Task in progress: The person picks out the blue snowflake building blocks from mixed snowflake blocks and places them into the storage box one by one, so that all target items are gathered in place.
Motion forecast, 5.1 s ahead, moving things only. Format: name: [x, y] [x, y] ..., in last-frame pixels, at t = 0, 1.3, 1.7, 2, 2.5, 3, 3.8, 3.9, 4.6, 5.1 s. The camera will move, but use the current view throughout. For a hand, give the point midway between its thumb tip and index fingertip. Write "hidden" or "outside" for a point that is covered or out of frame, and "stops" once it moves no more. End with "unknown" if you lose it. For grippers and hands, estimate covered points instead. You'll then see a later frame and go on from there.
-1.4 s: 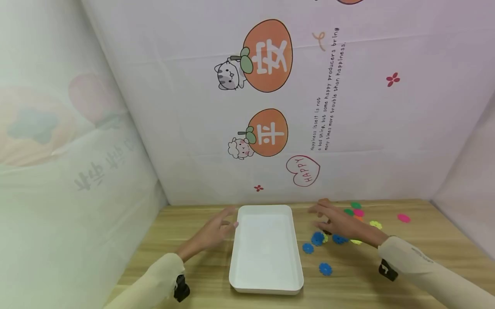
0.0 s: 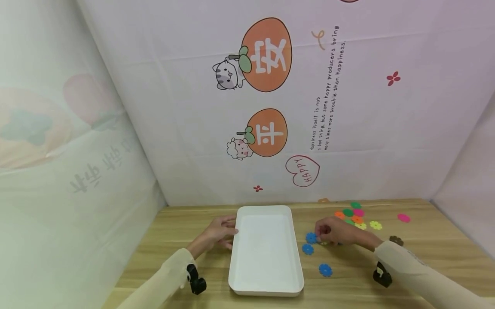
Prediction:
blue snowflake block: [312, 238] [307, 216] [294, 212] [285, 215] [272, 217] [260, 223] [257, 226] stops
white storage tray: [266, 250] [274, 250] stops
right hand: [322, 240] [311, 213] [301, 210] [292, 213] [278, 214] [267, 221] [264, 225] stops

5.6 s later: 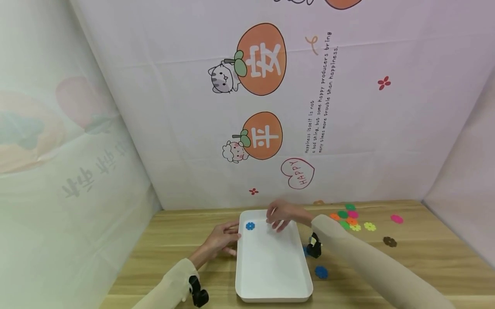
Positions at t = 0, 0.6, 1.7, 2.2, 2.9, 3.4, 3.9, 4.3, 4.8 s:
blue snowflake block: [306, 251] [306, 251] [306, 249] [311, 234] [290, 212] [271, 213] [259, 222] [254, 230] [249, 237]
right hand: [272, 220] [303, 225] [312, 249] [315, 231] [296, 210] [279, 211] [265, 219] [260, 228] [256, 235]

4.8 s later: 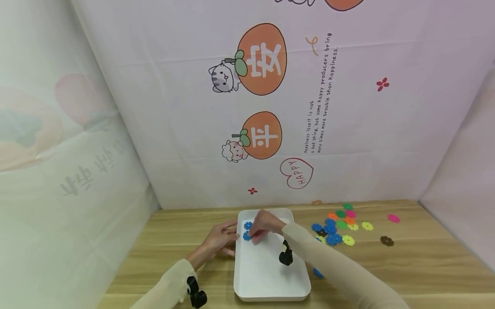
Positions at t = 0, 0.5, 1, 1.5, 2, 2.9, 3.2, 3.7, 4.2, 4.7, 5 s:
blue snowflake block: [316, 227] [316, 227] [316, 227] [316, 227] [316, 227] [316, 227] [316, 228] [315, 226] [315, 227] [307, 217] [298, 212]
right hand: [255, 234] [254, 235] [254, 231] [263, 224] [281, 220] [313, 219] [320, 224] [320, 227] [319, 225] [310, 214] [302, 211]

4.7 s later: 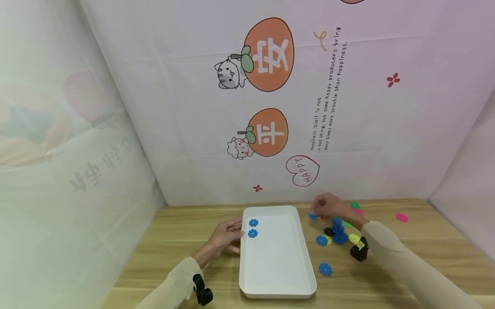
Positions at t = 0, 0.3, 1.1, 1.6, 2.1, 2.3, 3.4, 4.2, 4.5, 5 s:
blue snowflake block: [313, 215] [304, 210] [276, 219] [261, 229] [255, 240] [255, 243] stops
right hand: [316, 212] [308, 209] [281, 216] [266, 225] [261, 236] [260, 238] [261, 242] [265, 234] [273, 226] [287, 221]

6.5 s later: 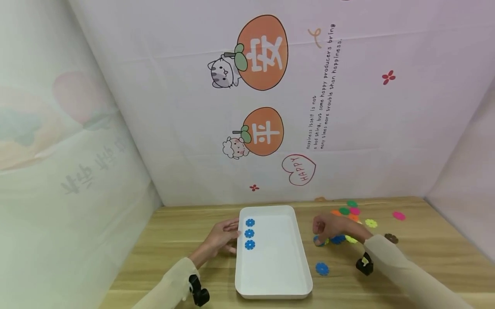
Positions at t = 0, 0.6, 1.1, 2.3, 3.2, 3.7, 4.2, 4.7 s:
blue snowflake block: [318, 240] [320, 237] [316, 229] [290, 213] [266, 226] [257, 241] [251, 254] [248, 258]
right hand: [323, 239] [323, 235] [319, 227] [296, 210] [271, 223] [260, 237] [255, 251] [255, 255]

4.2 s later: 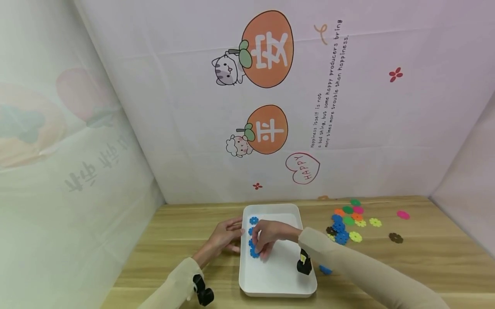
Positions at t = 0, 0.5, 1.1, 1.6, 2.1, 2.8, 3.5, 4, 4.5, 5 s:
right hand: [259, 249] [258, 254] [259, 250] [263, 243] [274, 232] [306, 214] [334, 214] [343, 220] [342, 224] [340, 220]

